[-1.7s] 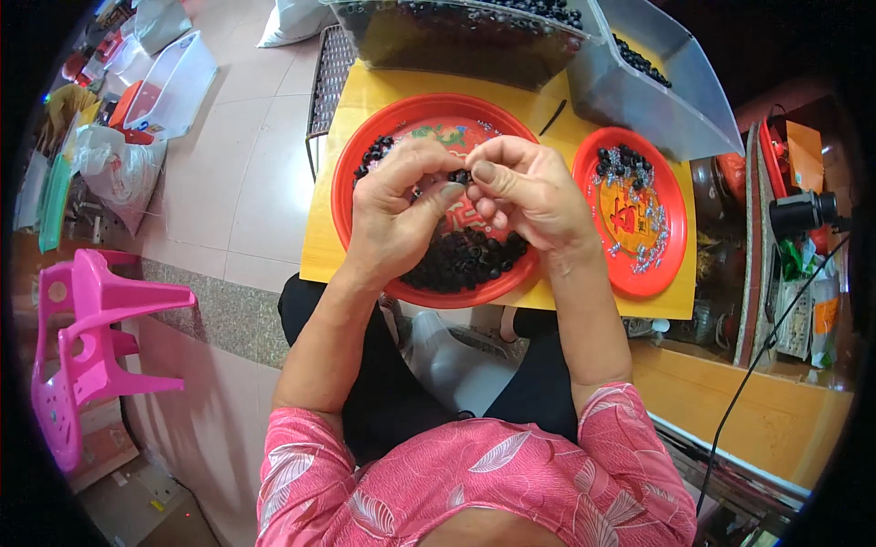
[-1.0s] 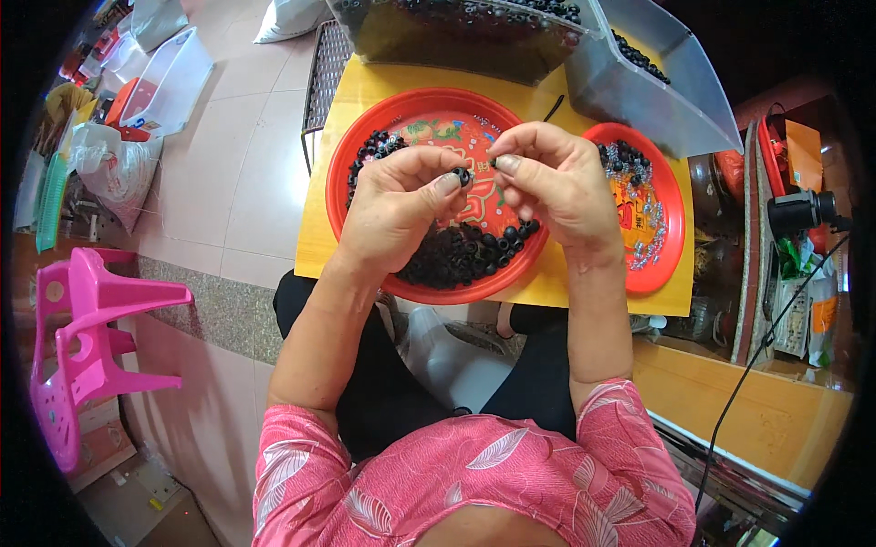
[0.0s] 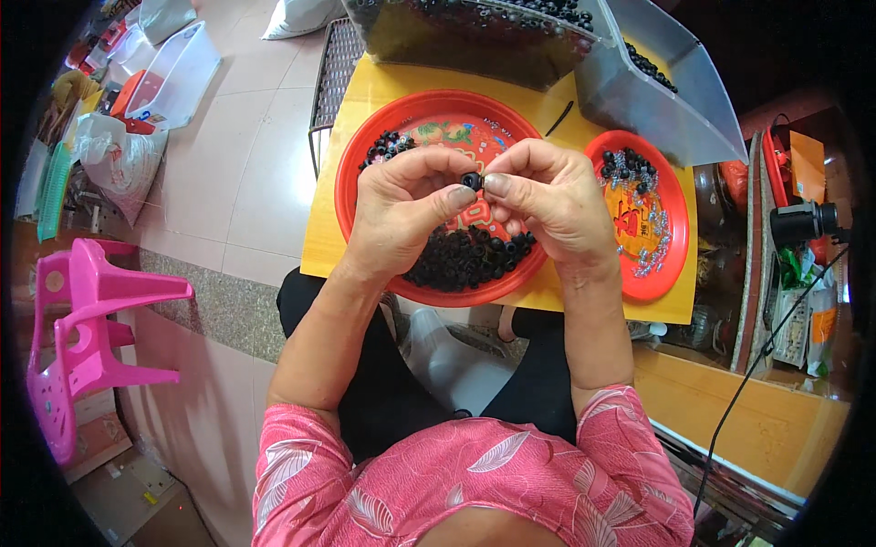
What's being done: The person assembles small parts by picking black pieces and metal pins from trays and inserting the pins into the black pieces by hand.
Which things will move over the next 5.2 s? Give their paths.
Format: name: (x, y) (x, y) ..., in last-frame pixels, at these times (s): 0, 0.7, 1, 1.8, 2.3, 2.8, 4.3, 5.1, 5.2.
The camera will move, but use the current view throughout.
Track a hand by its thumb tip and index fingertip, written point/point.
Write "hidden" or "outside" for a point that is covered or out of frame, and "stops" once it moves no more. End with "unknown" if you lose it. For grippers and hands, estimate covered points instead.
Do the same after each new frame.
black plastic bead: (471, 181) (476, 198) (534, 131) hidden hidden hidden hidden hidden hidden
left hand: (468, 191)/(469, 165) (483, 212)/(484, 191) (412, 167)/(401, 128) (332, 144)/(327, 134) (351, 151)/(330, 131) (480, 148)/(490, 132) (411, 190)/(414, 170) (489, 245)/(493, 210) (484, 242)/(487, 208)
right hand: (493, 176)/(489, 173) (496, 196)/(477, 193) (551, 135)/(526, 123) (585, 251)/(586, 239) (548, 281)/(554, 266) (554, 288)/(560, 274) (528, 178)/(520, 169) (523, 200)/(498, 209) (523, 203)/(497, 212)

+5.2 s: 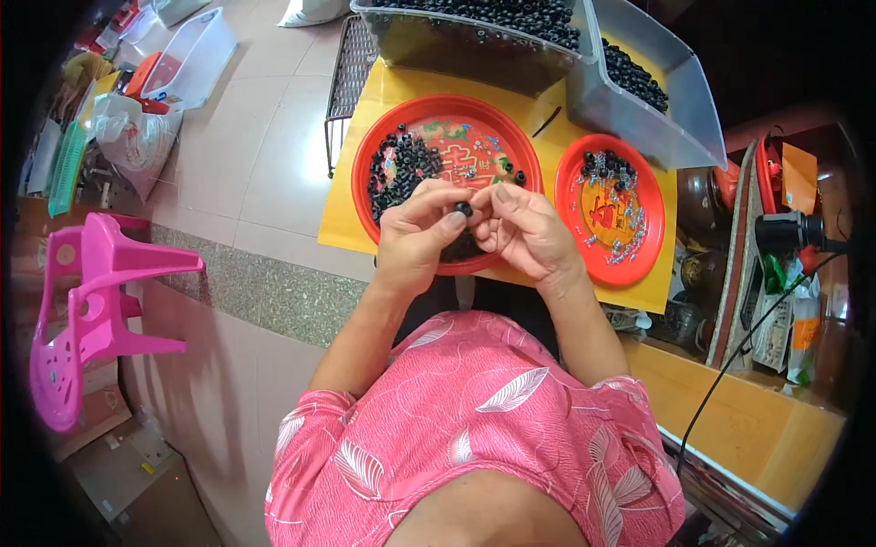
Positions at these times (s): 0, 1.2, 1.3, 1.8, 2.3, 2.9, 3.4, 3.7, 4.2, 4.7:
black plastic bead: (463, 209) (466, 245) (451, 224) (429, 217) (426, 217) (455, 231) (454, 234) (420, 211) (432, 219) (452, 230)
small black cap: hidden hidden hidden hidden hidden hidden hidden (485, 198) (477, 206) (477, 219)
left hand: (468, 222)/(471, 196) (464, 248)/(465, 236) (447, 228)/(451, 216) (420, 220)/(424, 201) (415, 220)/(425, 201) (448, 234)/(451, 216) (444, 238)/(448, 218) (411, 214)/(419, 197) (424, 226)/(431, 207) (451, 241)/(453, 216)
right hand: (502, 193)/(480, 200) (475, 247)/(472, 253) (475, 232)/(476, 233) (496, 158)/(490, 153) (477, 184)/(472, 177) (467, 233)/(460, 222) (476, 218)/(471, 197) (505, 199)/(494, 191) (483, 208)/(475, 198) (490, 217)/(480, 208)

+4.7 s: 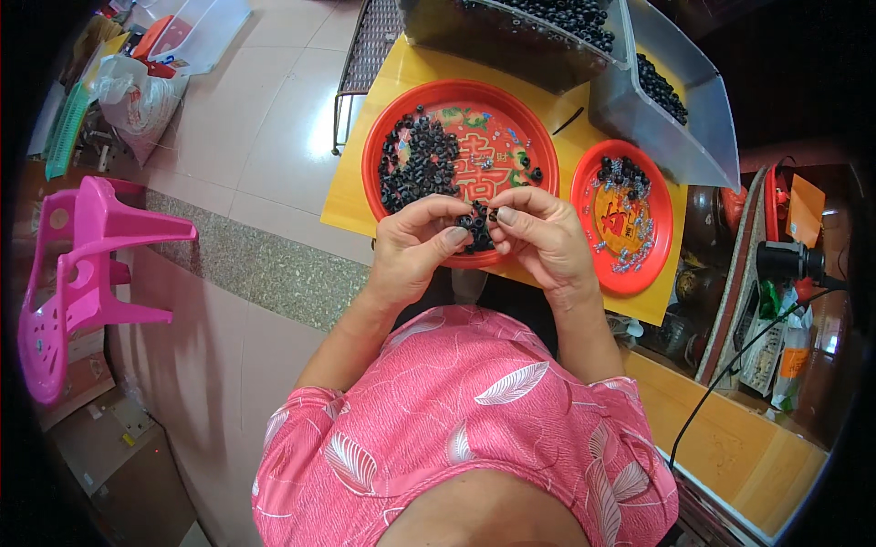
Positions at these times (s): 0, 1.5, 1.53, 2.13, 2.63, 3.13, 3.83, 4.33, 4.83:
black plastic bead: (465, 223) (467, 254) (467, 251) (573, 99) hidden hidden hidden hidden hidden
left hand: (463, 234)/(468, 208) (468, 268)/(474, 250) (467, 266)/(473, 248) (318, 536)/(340, 542) outside/(288, 539) outside/(321, 542) (339, 545)/(364, 530) (370, 540)/(394, 510) (467, 210)/(476, 189)
right hand: (506, 213)/(496, 202) (480, 252)/(473, 253) (479, 250)/(472, 251) (585, 103)/(573, 95) (626, 110)/(628, 98) (533, 155)/(532, 148) (564, 143)/(565, 137) (532, 174)/(532, 165) (501, 207)/(502, 189)

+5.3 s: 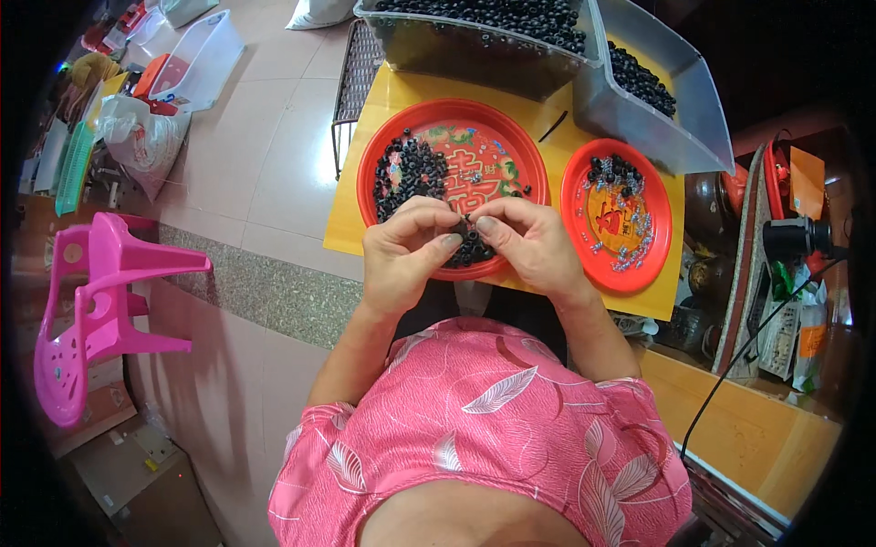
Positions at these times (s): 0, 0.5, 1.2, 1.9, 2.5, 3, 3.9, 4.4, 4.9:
black plastic bead: (461, 226) (475, 241) (449, 227) (459, 242) (419, 225) (430, 232) (456, 248) (462, 269) (646, 90)
left hand: (454, 238)/(452, 217) (464, 249)/(474, 232) (441, 232)/(449, 214) (453, 248)/(457, 229) (408, 228)/(418, 211) (424, 238)/(428, 218) (455, 258)/(454, 237) (464, 277)/(466, 261) (444, 252)/(441, 228)
right hand: (480, 226)/(477, 225) (481, 232)/(478, 238) (504, 211)/(500, 201) (470, 244)/(468, 235) (517, 197)/(513, 192) (492, 204)/(486, 192) (472, 242)/(469, 236) (476, 264)/(462, 261) (653, 100)/(636, 86)

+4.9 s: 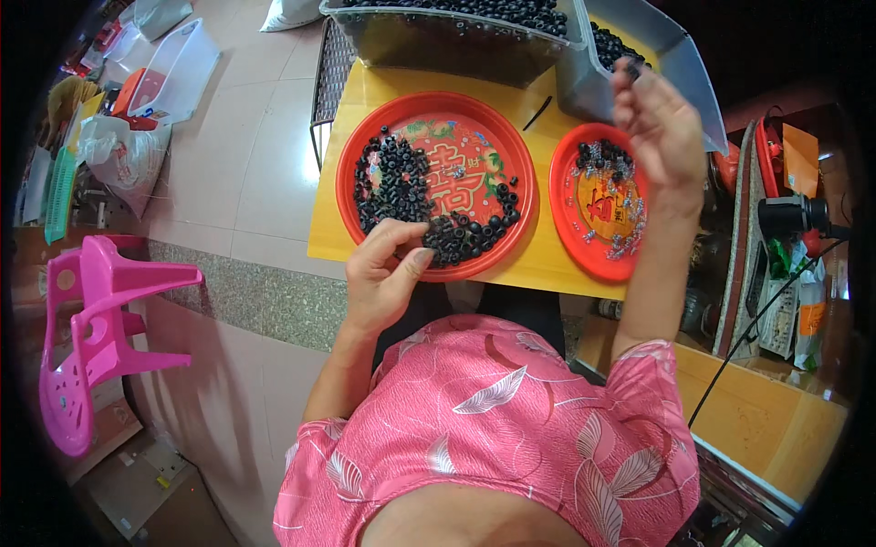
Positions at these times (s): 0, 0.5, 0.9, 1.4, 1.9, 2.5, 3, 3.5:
black plastic bead: hidden hidden hidden hidden (404, 227) (417, 225) stops
left hand: (429, 254)/(423, 230) (495, 199)/(508, 181) (480, 207)/(485, 193) (409, 239)/(404, 224) (403, 235)/(398, 215) (415, 236)/(412, 214) (426, 242)/(422, 225) (412, 240)/(409, 217)
right hand: (639, 81)/(620, 67) (550, 140)/(553, 131) (525, 178)/(512, 169) (502, 191)/(498, 180) (458, 172)/(450, 162) (434, 211)/(432, 201) (444, 233)/(438, 222) (476, 206)/(462, 200)

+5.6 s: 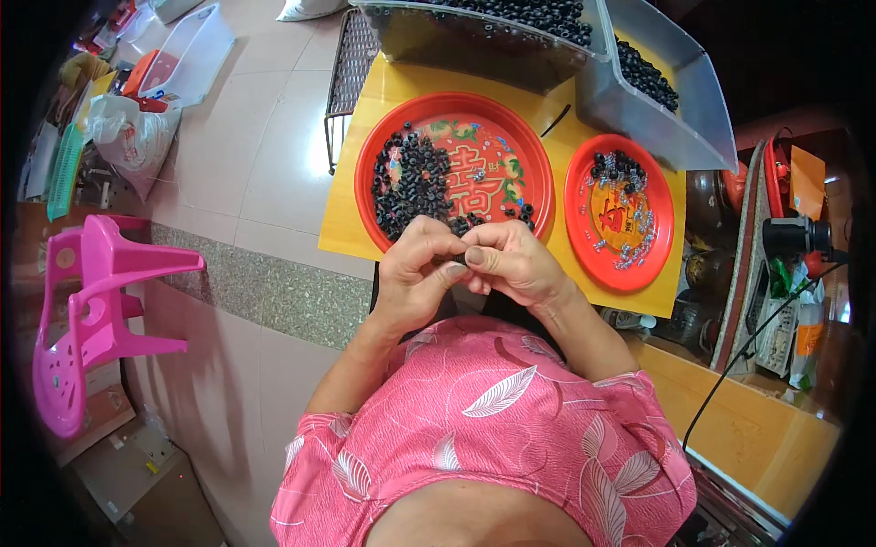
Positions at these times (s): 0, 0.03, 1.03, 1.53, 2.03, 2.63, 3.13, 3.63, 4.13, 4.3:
black plastic bead: hidden hidden hidden hidden (452, 203) (454, 223) (465, 257) (402, 220) (412, 226) (426, 226)
small metal pin: hidden hidden hidden hidden (502, 186) (464, 224) hidden hidden hidden hidden
left hand: (472, 274)/(468, 253) (470, 270)/(467, 248) (457, 233)/(464, 218) (472, 225)/(480, 214) (444, 201)/(454, 187) (438, 217)/(451, 216) (459, 255)/(464, 249) (392, 223)/(402, 204) (406, 232)/(411, 211) (420, 232)/(422, 213)
right hand: (475, 253)/(460, 259) (478, 247)/(463, 250) (477, 173)/(473, 163) (498, 160)/(496, 152) (509, 190)/(507, 186) (470, 230)/(467, 219) (468, 266)/(480, 258) (469, 204)/(461, 189) (464, 209)/(462, 205) (477, 209)/(465, 201)

